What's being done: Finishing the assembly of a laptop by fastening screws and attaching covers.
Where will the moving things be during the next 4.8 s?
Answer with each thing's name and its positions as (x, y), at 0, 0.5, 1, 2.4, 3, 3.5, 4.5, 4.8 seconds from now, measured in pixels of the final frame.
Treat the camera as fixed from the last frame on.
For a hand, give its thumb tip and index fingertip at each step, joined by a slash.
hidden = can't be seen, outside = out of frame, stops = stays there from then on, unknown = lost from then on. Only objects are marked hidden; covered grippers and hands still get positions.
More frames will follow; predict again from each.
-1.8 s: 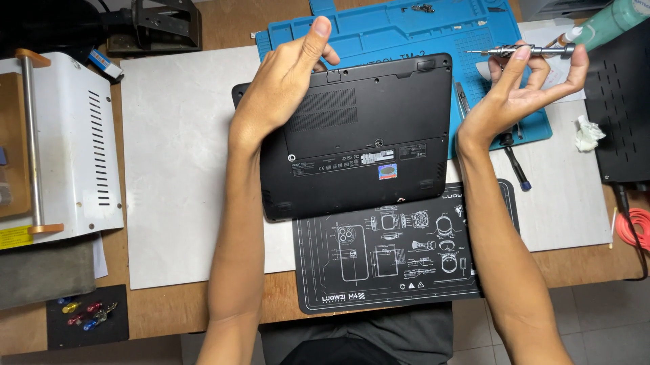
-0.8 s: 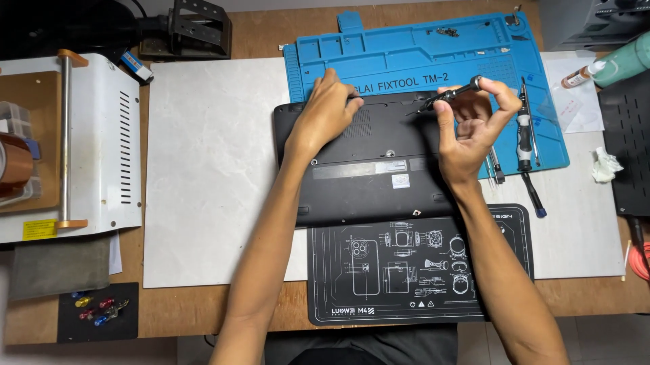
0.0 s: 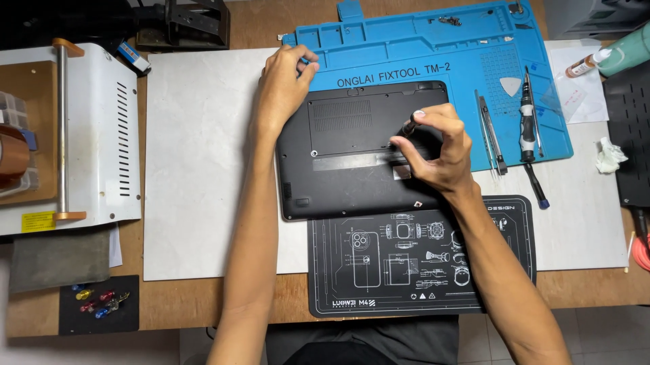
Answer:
silver and black precision screwdriver: (408, 129) (408, 133) (410, 132) (406, 133) (403, 130) (451, 104) (443, 80) (401, 73)
left hand: (314, 65)/(316, 65) (299, 66)/(302, 68) (306, 67)/(306, 60) (353, 85)/(350, 88) (332, 75)/(327, 68) (402, 109)/(409, 95) (322, 72)/(308, 70) (313, 88)/(292, 95)
right hand: (393, 138)/(422, 119) (417, 129)/(426, 125) (402, 137)/(424, 128) (395, 143)/(422, 120) (395, 144)/(417, 112) (444, 105)/(464, 97) (435, 88)/(478, 66) (400, 83)/(414, 60)

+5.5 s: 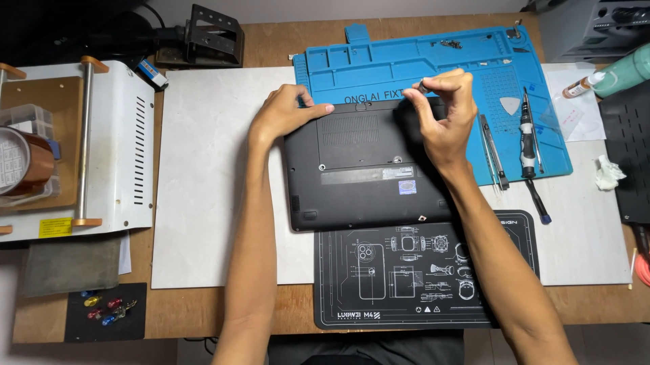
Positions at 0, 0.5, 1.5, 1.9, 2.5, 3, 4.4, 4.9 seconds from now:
black laptop with red lid: (370, 165) (371, 163) (425, 197) (442, 250) (377, 164) (372, 166) stops
silver and black precision screwdriver: (417, 89) (430, 87) (462, 63) (374, 93) (528, 11) (420, 48) (391, 54) (391, 48)
left hand: (331, 108)/(308, 113) (336, 113)/(312, 118) (331, 226)/(311, 197) (332, 286)/(330, 257) (317, 122)/(324, 112) (323, 117)/(332, 108) (358, 84)/(354, 90) (361, 82)/(354, 90)
right hand: (408, 90)/(427, 85) (425, 88)/(444, 85) (470, 61)/(474, 55) (381, 96)/(385, 88) (553, 5)/(554, 1) (432, 41)/(436, 31) (402, 45)/(402, 38) (388, 44)/(405, 32)

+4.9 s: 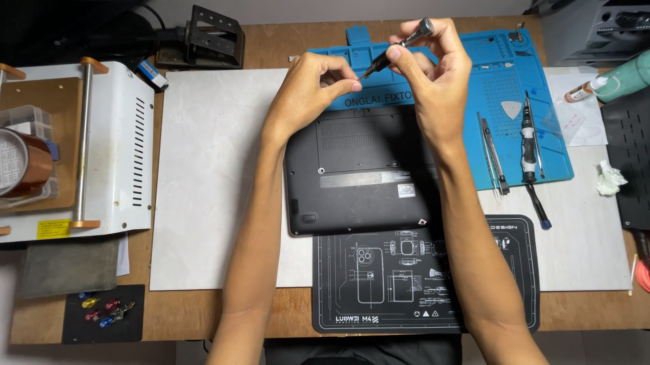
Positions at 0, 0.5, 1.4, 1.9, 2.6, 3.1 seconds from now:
silver and black precision screwdriver: (394, 52) (348, 72) (317, 101) stops
left hand: (363, 85)/(356, 93) (329, 71)/(328, 58) (320, 59)/(325, 52) (327, 68)/(331, 57) (327, 73)/(330, 57) (329, 76)/(332, 60)
right hand: (391, 48)/(409, 36) (340, 79)/(368, 54) (313, 115)/(317, 87) (319, 113)/(320, 86) (314, 120)/(317, 90) (319, 115)/(321, 89)

